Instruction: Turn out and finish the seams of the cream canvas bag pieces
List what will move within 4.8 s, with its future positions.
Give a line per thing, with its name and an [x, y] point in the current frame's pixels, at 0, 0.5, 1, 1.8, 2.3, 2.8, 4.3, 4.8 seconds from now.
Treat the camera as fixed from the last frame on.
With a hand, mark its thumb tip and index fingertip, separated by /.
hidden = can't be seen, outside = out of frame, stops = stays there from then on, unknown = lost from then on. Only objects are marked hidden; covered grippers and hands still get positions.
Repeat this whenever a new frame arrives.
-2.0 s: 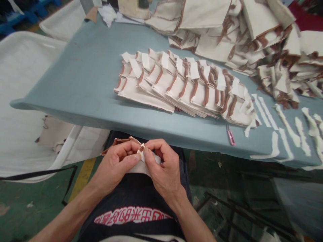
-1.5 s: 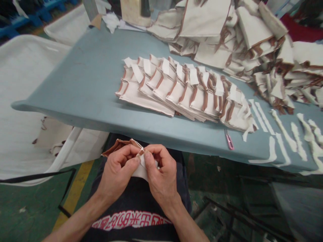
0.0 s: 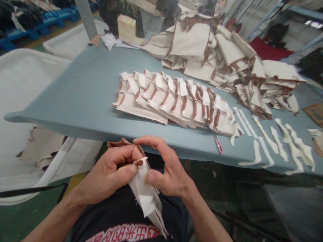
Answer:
left hand: [139, 166]/[134, 175] [145, 169]/[137, 179] [137, 161]/[138, 176] [135, 160]/[130, 176] [138, 162]/[135, 172] [140, 160]/[136, 168] [132, 174]/[144, 181] [140, 172]/[123, 184]
right hand: [138, 170]/[136, 147] [131, 179]/[156, 173] [142, 164]/[152, 175] [141, 161]/[149, 170] [144, 167]/[143, 169] [148, 168]/[153, 167] [143, 169]/[153, 178] [146, 175]/[151, 186]

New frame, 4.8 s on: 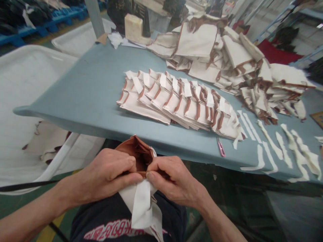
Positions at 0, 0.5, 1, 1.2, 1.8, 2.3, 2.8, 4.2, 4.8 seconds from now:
cream canvas bag piece with brown lining: [141, 184] [142, 191] [148, 189] [147, 187] [149, 189] [141, 182] [161, 177] [145, 178] [136, 181]
left hand: [141, 170]/[124, 181] [147, 189]/[130, 179] [156, 191]/[131, 199] [151, 193]/[129, 209] [157, 201]/[126, 206] [123, 157]/[106, 173] [162, 156]/[157, 155] [144, 154]/[142, 166] [137, 157]/[138, 167]
right hand: [148, 173]/[152, 184] [150, 176]/[151, 186] [153, 194]/[152, 207] [150, 198]/[157, 205] [148, 192]/[161, 168] [159, 181]/[172, 167] [161, 180]/[187, 159] [153, 163]/[155, 170] [145, 163]/[147, 171]

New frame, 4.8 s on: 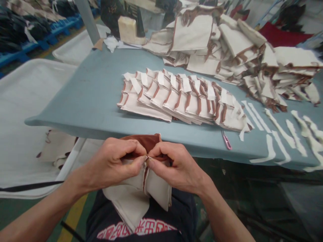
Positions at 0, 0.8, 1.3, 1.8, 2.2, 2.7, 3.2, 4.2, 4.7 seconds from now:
left hand: [139, 155]/[141, 165] [146, 157]/[137, 166] [142, 159]/[141, 168] [140, 158]/[144, 165] [134, 154]/[138, 163] [130, 158]/[145, 162] [135, 159]/[143, 164] [147, 161]/[132, 174] [147, 157]/[133, 171]
right hand: [148, 161]/[150, 169] [148, 159]/[154, 165] [149, 160]/[154, 167] [146, 159]/[152, 165] [147, 159]/[150, 162] [145, 164]/[150, 162] [153, 166]/[155, 170] [155, 165]/[154, 168] [154, 153]/[159, 161]

